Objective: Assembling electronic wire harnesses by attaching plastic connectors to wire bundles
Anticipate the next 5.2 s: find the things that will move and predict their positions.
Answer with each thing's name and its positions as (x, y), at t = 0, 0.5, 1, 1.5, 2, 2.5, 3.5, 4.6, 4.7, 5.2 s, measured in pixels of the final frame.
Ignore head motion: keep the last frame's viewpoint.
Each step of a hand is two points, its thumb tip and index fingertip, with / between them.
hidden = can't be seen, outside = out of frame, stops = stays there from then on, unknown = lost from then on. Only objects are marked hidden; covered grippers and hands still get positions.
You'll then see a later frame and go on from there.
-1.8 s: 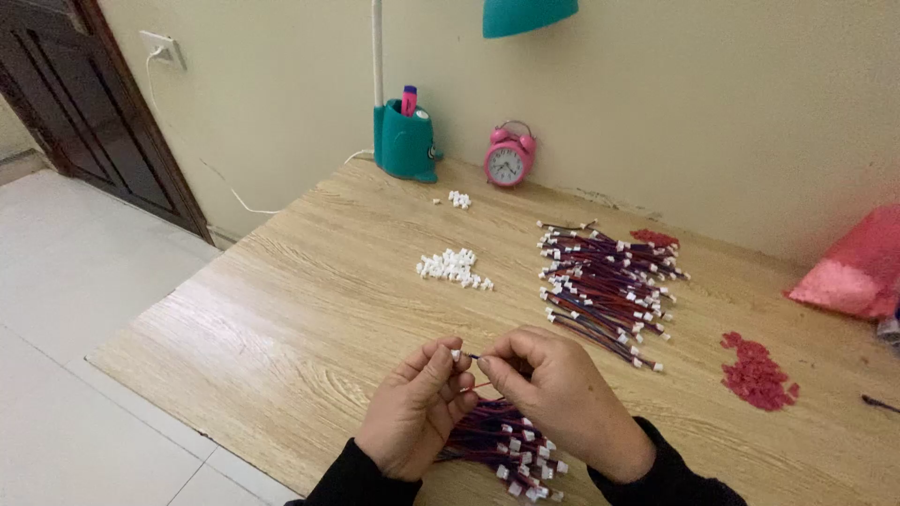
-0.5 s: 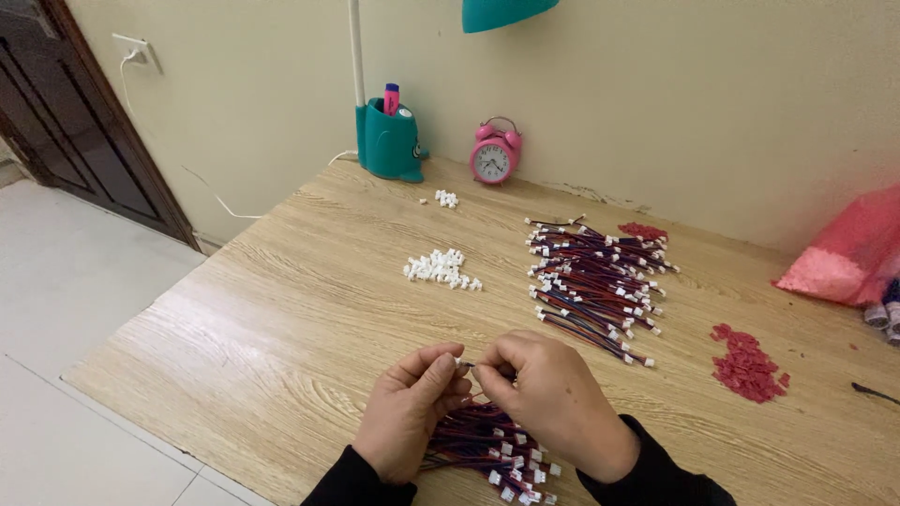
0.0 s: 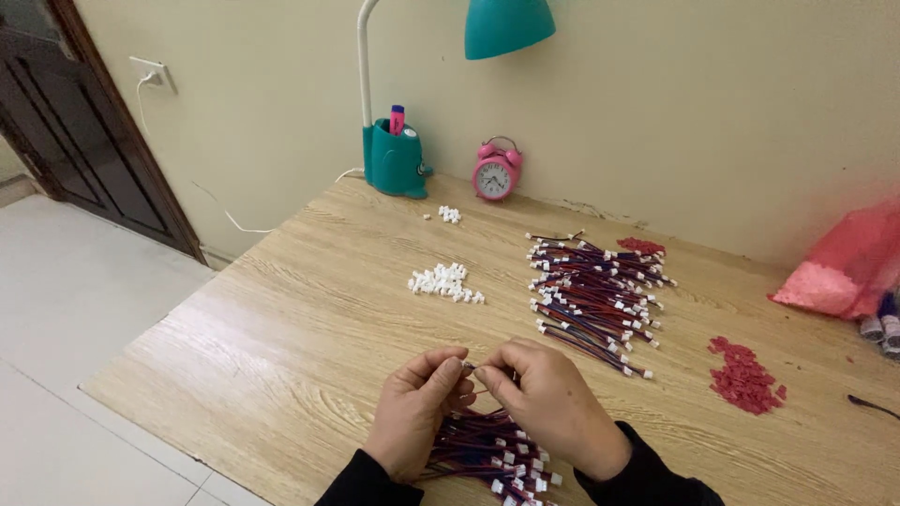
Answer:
red and blue wire pair with white plug: (477, 370) (475, 369) (479, 371) (472, 372) (478, 369) (469, 366) (472, 367) (477, 367) (501, 335) hidden
small white plastic connector: (464, 364) (464, 367) (467, 370) (463, 371) (457, 365) (454, 367) (455, 370) (464, 366) (486, 338) hidden
left hand: (456, 364)/(464, 354) (455, 366)/(462, 358) (461, 372)/(467, 365) (454, 370)/(462, 365) (448, 362)/(454, 365) (448, 362)/(452, 362) (447, 368)/(455, 364) (454, 369)/(460, 364) (445, 366)/(446, 346) (514, 464)/(508, 414)
right hand: (480, 371)/(491, 385) (480, 369)/(485, 381) (480, 374)/(487, 384) (471, 375)/(474, 386) (466, 372)/(464, 371) (471, 377)/(474, 375) (476, 366)/(483, 374) (473, 367)/(477, 367) (500, 349)/(501, 344) (545, 414)/(523, 394)

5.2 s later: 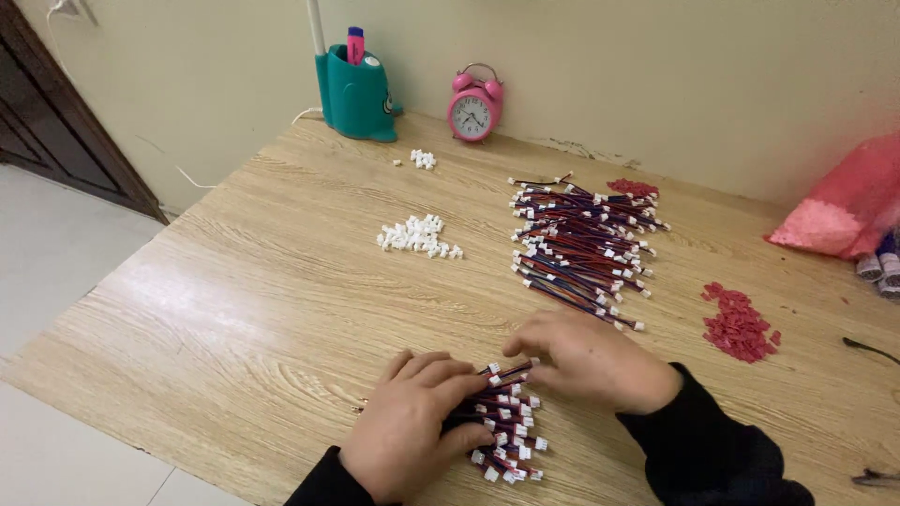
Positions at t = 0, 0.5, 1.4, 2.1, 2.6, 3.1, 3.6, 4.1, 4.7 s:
red and blue wire pair with white plug: (509, 372) (499, 363) (507, 343) (471, 340) (460, 332) (458, 331) (485, 304) (489, 302) (452, 335)
left hand: (496, 435)/(488, 381) (473, 412)/(470, 382) (525, 357)/(520, 318) (456, 338)/(454, 354) (451, 340)/(449, 346) (442, 330)/(437, 331) (446, 257)/(451, 251) (461, 252)/(456, 259) (429, 315)/(428, 326)
right hand: (529, 376)/(506, 356) (530, 368)/(530, 344) (532, 340)/(530, 342) (468, 349)/(470, 324) (463, 336)/(473, 342) (457, 335)/(454, 336) (486, 303)/(491, 316) (491, 304)/(496, 315) (456, 335)/(465, 346)

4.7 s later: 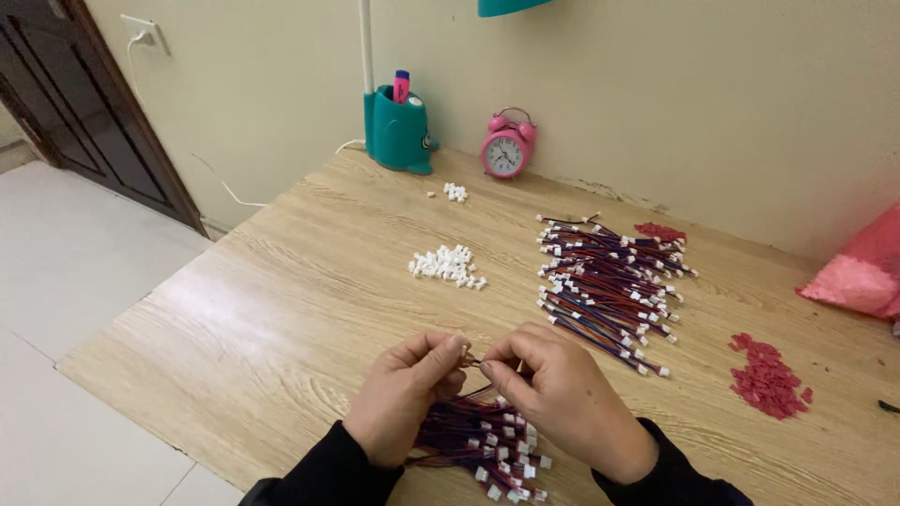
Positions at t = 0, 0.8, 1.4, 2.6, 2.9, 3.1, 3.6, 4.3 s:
small white plastic connector: (465, 347) (466, 355) (470, 358) (477, 365) (459, 348) stops
left hand: (458, 343)/(457, 353) (455, 350)/(466, 357) (460, 353)/(470, 360) (476, 363)/(476, 370) (451, 341)/(455, 354) (450, 339)/(456, 352) (451, 342)/(446, 338) (450, 348)/(451, 338)
right hand: (485, 365)/(493, 376) (490, 365)/(496, 375) (492, 366)/(493, 376) (485, 369)/(493, 384) (481, 364)/(473, 345) (480, 371)/(468, 361) (483, 366)/(487, 364) (484, 359)/(490, 364)

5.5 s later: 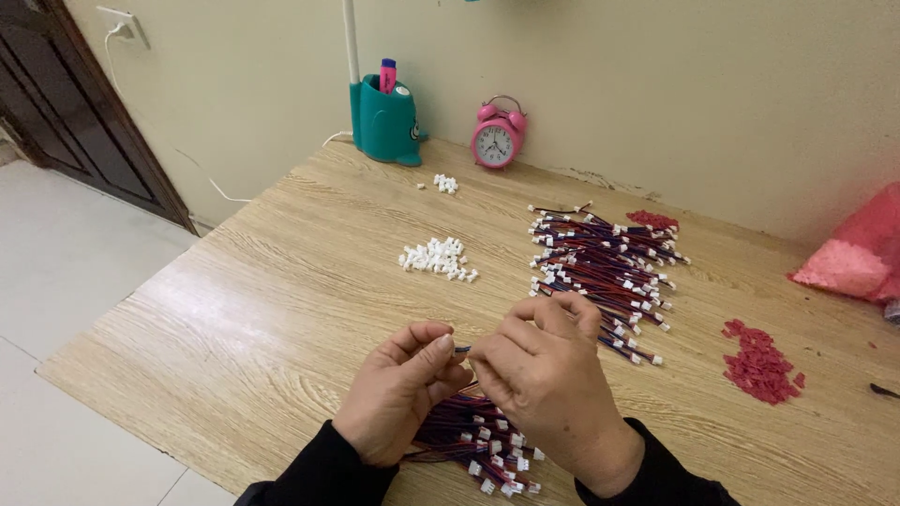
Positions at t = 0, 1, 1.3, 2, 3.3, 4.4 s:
red and blue wire pair with white plug: hidden (478, 380) (474, 377) (478, 359) (475, 361) (477, 347)
left hand: (445, 345)/(443, 336) (470, 389)/(461, 368) (472, 400)/(460, 362) (497, 373)/(484, 315) (463, 367)/(461, 382) (472, 349)/(470, 355)
right hand: (474, 354)/(477, 361) (500, 373)/(492, 358) (506, 367)/(505, 361) (508, 354)/(512, 361) (473, 370)/(476, 360) (481, 354)/(491, 380)

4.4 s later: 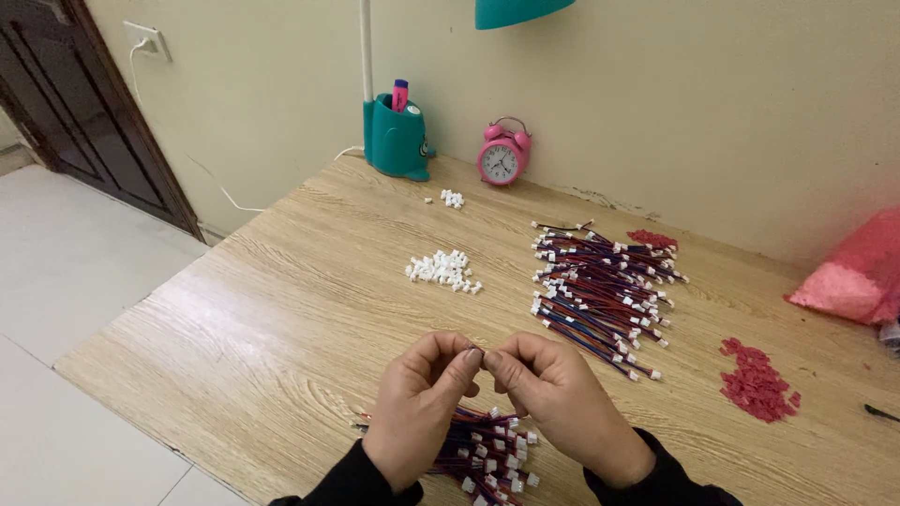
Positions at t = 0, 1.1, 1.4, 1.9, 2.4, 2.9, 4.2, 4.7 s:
red and blue wire pair with white plug: (482, 353) (480, 354) (474, 362) (505, 342) (510, 341) (480, 368) (474, 389) (475, 389)
small white plastic connector: hidden hidden hidden hidden hidden (450, 352) (455, 383) (457, 384)
left hand: (477, 355)/(475, 360) (462, 352)/(468, 357) (460, 355)/(463, 363) (480, 286)/(476, 284) (480, 293)/(471, 291) (445, 364)/(451, 345) (448, 387)/(443, 364) (450, 388)/(443, 364)
right hand: (486, 359)/(495, 384) (487, 352)/(486, 368) (474, 366)/(467, 373) (505, 341)/(514, 361) (508, 340)/(516, 360) (485, 371)/(487, 390) (478, 388)/(493, 414) (482, 387)/(496, 414)

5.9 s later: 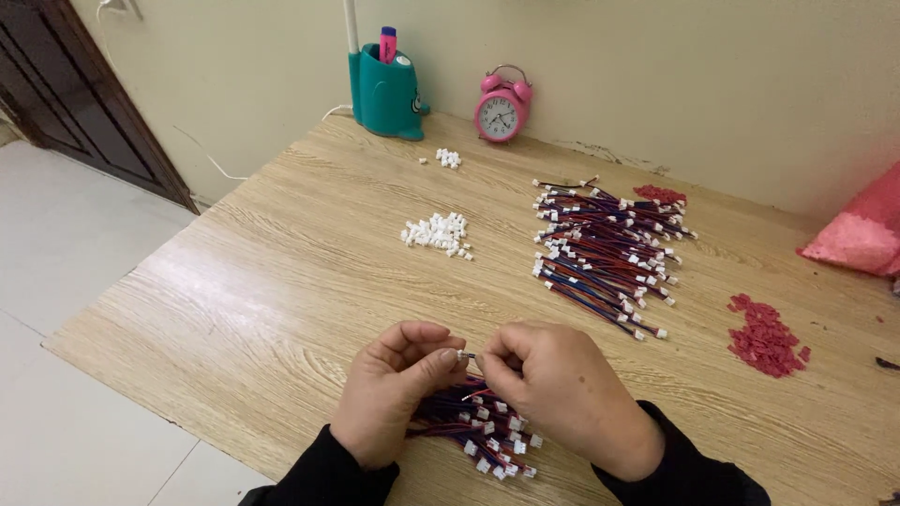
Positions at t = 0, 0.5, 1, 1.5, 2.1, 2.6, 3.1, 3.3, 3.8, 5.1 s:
red and blue wire pair with white plug: (475, 357) (473, 359) (469, 354) (472, 348) (470, 349) (467, 346) (470, 346) (475, 345) (457, 338) (462, 340)
small white plastic connector: (460, 356) (461, 356) (458, 352) (461, 347) (459, 346) (458, 341) (461, 343) (447, 338) (444, 336) (450, 341)
left hand: (452, 357)/(443, 339) (453, 355)/(446, 339) (451, 350)/(446, 338) (452, 348)/(460, 345) (452, 348)/(460, 351) (450, 343)/(456, 345) (454, 346)/(461, 346) (437, 335)/(442, 342) (435, 334)/(443, 324) (439, 339)/(451, 333)
right hand: (485, 359)/(496, 378) (481, 359)/(498, 381) (474, 357)/(483, 377) (477, 354)/(477, 368) (476, 353)/(479, 365) (469, 350)/(465, 363) (467, 348)/(475, 368) (461, 353)/(449, 335) (461, 359)/(461, 353) (469, 341)/(477, 357)

